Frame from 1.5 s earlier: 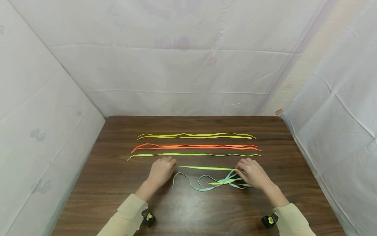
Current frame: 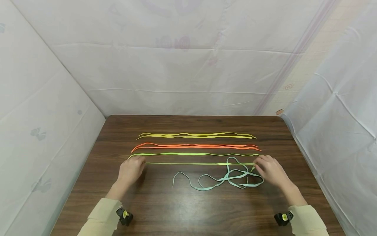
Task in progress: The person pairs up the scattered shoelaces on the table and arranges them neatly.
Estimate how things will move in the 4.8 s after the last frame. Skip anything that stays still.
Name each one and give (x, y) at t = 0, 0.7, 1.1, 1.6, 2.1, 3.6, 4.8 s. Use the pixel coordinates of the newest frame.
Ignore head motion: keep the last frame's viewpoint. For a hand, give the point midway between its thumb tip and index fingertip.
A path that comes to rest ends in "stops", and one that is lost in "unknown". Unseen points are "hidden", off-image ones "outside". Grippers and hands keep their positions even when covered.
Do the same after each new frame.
neon green shoelace: (204, 164) (198, 159) (198, 157) stops
left hand: (139, 164) (132, 159) (132, 156) (131, 155) (130, 156) (131, 160) (176, 172)
right hand: (251, 166) (255, 161) (255, 158) (254, 156) (256, 156) (255, 158) (229, 165)

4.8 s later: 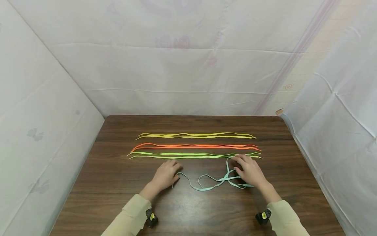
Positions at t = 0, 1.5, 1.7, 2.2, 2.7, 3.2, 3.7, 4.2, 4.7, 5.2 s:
light blue shoelace: (219, 184) (212, 183) (212, 183) (213, 177) (212, 174) (209, 173) (206, 171) (203, 171) (200, 170) (199, 171)
left hand: (176, 172) (169, 172) (167, 171) (158, 169) (152, 169) (146, 170) (143, 171) (138, 170) (133, 171) (131, 171)
right hand: (229, 165) (205, 185) (206, 185) (212, 180) (219, 176) (226, 175) (235, 173) (241, 172) (247, 170) (251, 172)

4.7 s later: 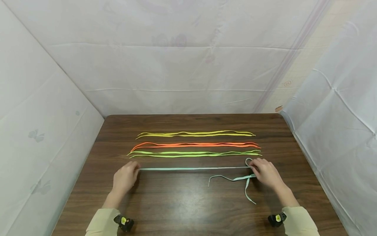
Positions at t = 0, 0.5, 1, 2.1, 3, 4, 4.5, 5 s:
left hand: (133, 170) (131, 170) (127, 170) (124, 166) (125, 165) (126, 167) (135, 164) (160, 165)
right hand: (246, 168) (251, 170) (255, 171) (260, 164) (260, 161) (259, 163) (259, 163) (257, 166)

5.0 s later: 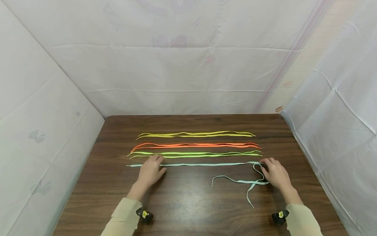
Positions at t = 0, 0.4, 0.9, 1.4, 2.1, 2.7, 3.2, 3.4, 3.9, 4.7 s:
light blue shoelace: (268, 182) (268, 182) (268, 182) (266, 183) (264, 179) (256, 175) (242, 173) (235, 173) (221, 171) (203, 171)
left hand: (160, 166) (183, 169) (210, 176) (212, 177) (205, 179) (192, 182) (177, 181) (171, 180) (156, 177) (134, 175)

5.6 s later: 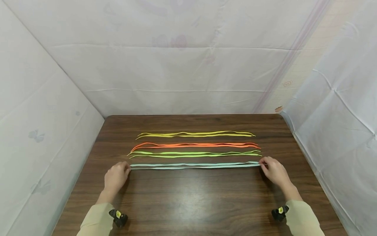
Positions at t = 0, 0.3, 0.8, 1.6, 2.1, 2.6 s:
left hand: (124, 170) (123, 169) (122, 169) (122, 170) (119, 171) (131, 163)
right hand: (257, 166) (256, 166) (256, 165) (255, 165) (256, 162) (245, 159)

